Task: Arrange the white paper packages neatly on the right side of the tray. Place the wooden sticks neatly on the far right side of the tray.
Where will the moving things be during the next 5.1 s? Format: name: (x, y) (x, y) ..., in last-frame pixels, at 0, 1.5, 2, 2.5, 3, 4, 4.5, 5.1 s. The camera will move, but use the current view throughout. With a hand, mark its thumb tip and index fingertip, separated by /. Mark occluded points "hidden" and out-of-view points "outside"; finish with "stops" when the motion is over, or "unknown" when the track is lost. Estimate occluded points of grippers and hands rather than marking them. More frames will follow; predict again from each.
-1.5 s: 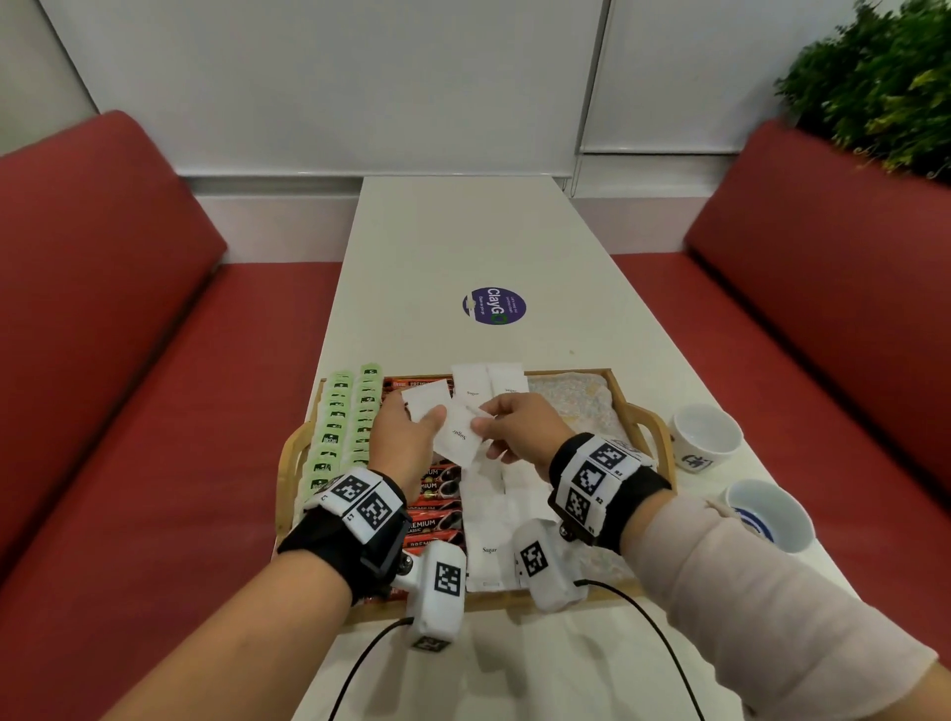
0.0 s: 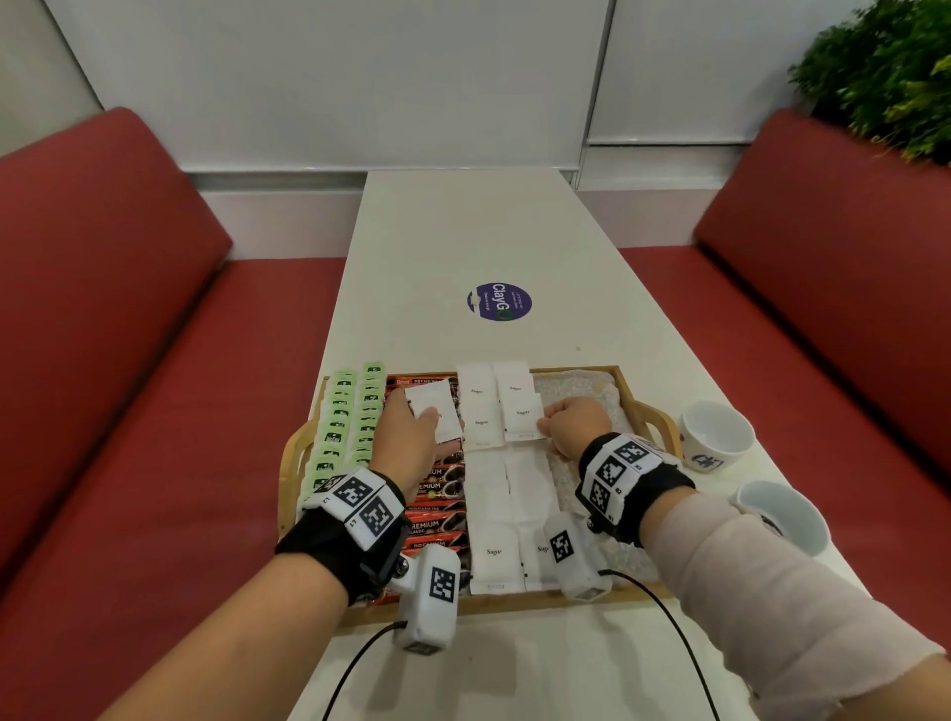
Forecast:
white sugar packet: (435, 409) (494, 483) (506, 454) stops
left hand: (430, 409)/(433, 392) (493, 466)/(484, 428) (458, 442)/(457, 417) (457, 450)/(451, 422) (464, 522)/(459, 490) (698, 699)/(672, 666) (765, 696)/(751, 678) (776, 684)/(740, 671)
right hand: (545, 423)/(541, 424) (502, 472)/(506, 473) (529, 460)/(530, 462) (529, 451)/(542, 461) (516, 508)/(535, 527) outside/(757, 716) (865, 706)/(852, 652) (812, 698)/(819, 678)

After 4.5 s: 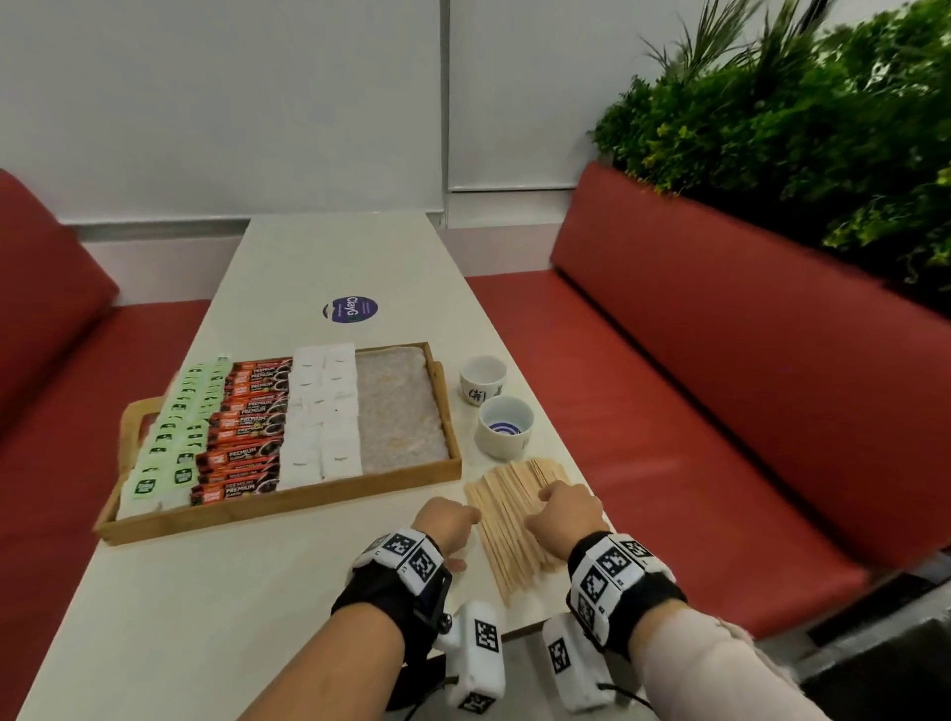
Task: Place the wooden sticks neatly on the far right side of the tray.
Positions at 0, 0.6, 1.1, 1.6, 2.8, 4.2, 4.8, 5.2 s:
bundle of wooden stir sticks: (499, 529) (503, 522) (486, 515) (479, 515) (474, 498) (425, 477) (373, 482) (360, 491)
left hand: (476, 519)/(477, 517) (487, 513)/(478, 520) (479, 506)/(474, 519) (488, 501)/(430, 496) (460, 514)/(448, 493) (444, 477)/(431, 458) (386, 465)/(407, 460) (389, 491)/(382, 486)
right hand: (536, 513)/(542, 490) (519, 524)/(533, 518) (481, 533)/(501, 535) (484, 555)/(484, 541) (489, 544)/(471, 543) (480, 501)/(472, 508) (362, 472)/(356, 417) (364, 480)/(340, 458)

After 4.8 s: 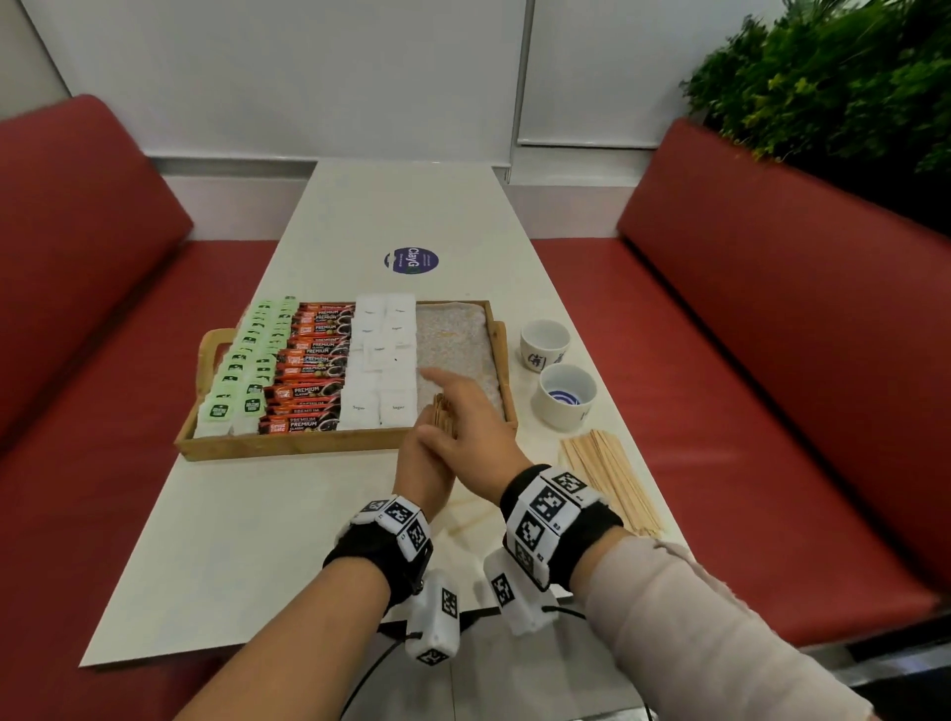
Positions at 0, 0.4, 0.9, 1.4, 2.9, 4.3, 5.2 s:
bundle of wooden stir sticks: (441, 434) (428, 442) (402, 396) (401, 343) (439, 338) (441, 347) (441, 357)
left hand: (444, 419)/(467, 416) (446, 445)/(440, 439) (437, 403)/(427, 409) (438, 355)/(433, 364) (420, 321)/(417, 325) (435, 346)/(421, 342) (426, 320)/(419, 321)
right hand: (424, 423)/(422, 367) (424, 431)/(403, 406) (420, 421)/(452, 386) (389, 389)/(401, 366) (434, 364)/(437, 371) (420, 362)/(452, 373) (468, 358)/(466, 364)

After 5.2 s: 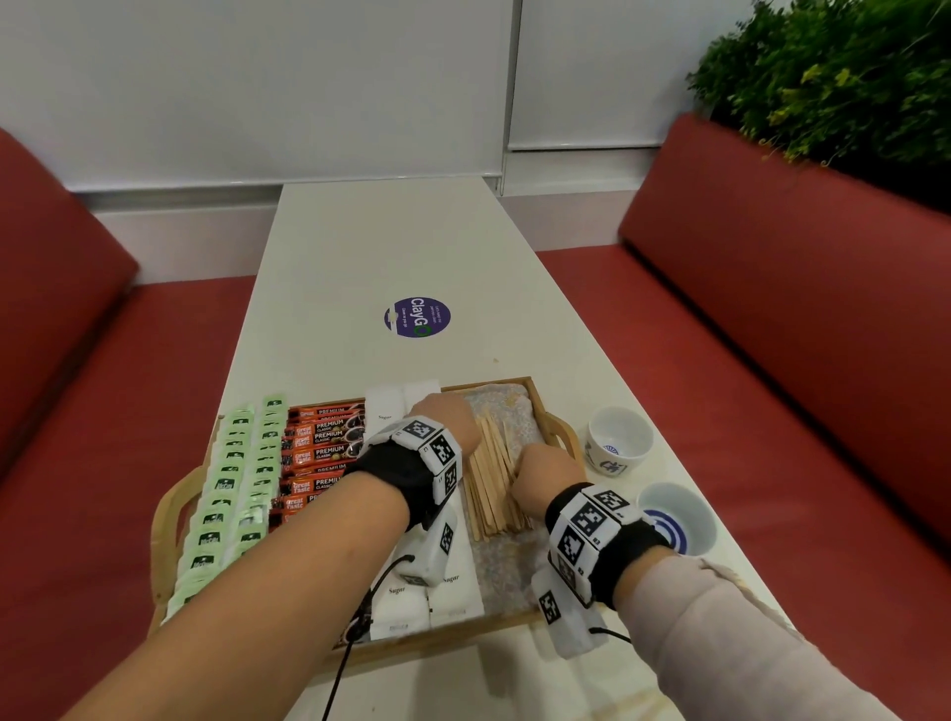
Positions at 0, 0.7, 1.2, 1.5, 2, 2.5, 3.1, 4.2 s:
left hand: (464, 426)/(458, 434) (482, 416)/(494, 402) (488, 418)/(505, 405) (481, 421)/(494, 415) (482, 422)/(493, 412) (480, 423)/(502, 405) (492, 427)/(517, 425) (489, 428)/(520, 406)
right hand: (528, 478)/(522, 481) (527, 486)/(521, 488) (532, 496)/(530, 502) (525, 543)/(532, 520) (532, 509)/(528, 494) (501, 558)/(518, 495) (487, 552)/(520, 472) (530, 481)/(527, 471)

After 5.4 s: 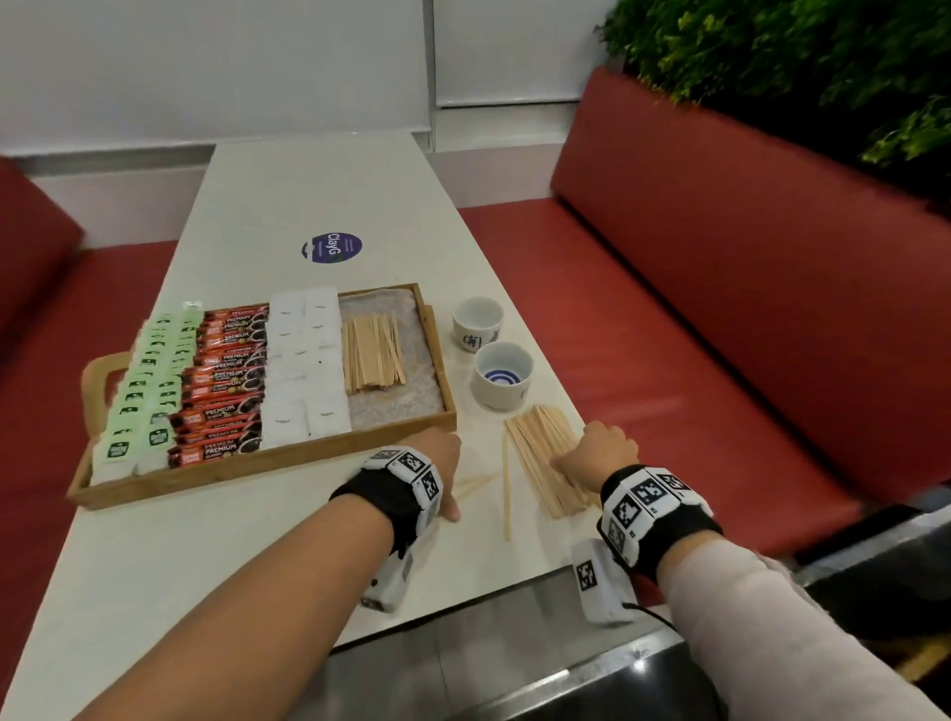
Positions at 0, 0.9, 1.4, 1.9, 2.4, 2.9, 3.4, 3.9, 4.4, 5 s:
bundle of wooden stir sticks: (550, 459) (506, 474) (511, 451) (513, 445) (516, 455) (496, 439) (499, 452) (510, 455) (514, 453) (476, 415)
left hand: (456, 517)/(445, 469) (517, 444)/(488, 463) (524, 476)/(484, 429) (503, 457)/(491, 437) (489, 464)/(485, 452) (490, 455)/(472, 442) (499, 480)/(483, 449) (496, 474)/(489, 456) (503, 468)/(493, 463) (485, 427)/(495, 401)
right hand: (554, 458)/(589, 437) (530, 476)/(525, 474) (553, 478)/(525, 466) (531, 479)/(536, 478) (526, 480)/(537, 486) (528, 477)/(530, 475) (530, 477)/(534, 468) (531, 479)/(539, 473) (510, 468)/(534, 435) (449, 409)/(471, 386)

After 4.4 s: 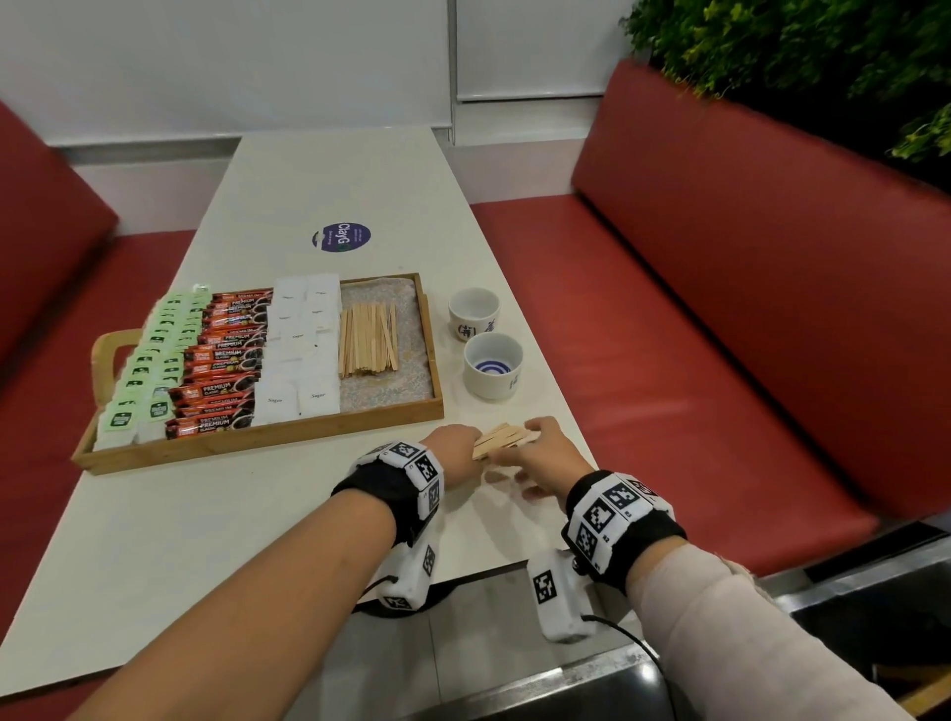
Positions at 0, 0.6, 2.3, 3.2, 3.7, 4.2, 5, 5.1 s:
bundle of wooden stir sticks: (496, 443) (455, 401) (412, 416) (395, 389) (351, 332) (373, 307) (397, 312) (397, 315)
left hand: (484, 457)/(477, 452) (465, 414)/(476, 389) (430, 439)/(435, 416) (424, 405)/(431, 408) (383, 331)/(403, 348) (402, 321)/(404, 337) (384, 269)/(391, 270) (385, 276)/(394, 276)
right hand: (489, 456)/(518, 426) (425, 393)/(450, 372) (383, 418)/(384, 364) (388, 393)/(410, 346) (348, 402)/(384, 350) (364, 362)/(403, 344) (398, 344)/(409, 348) (397, 345)/(407, 349)

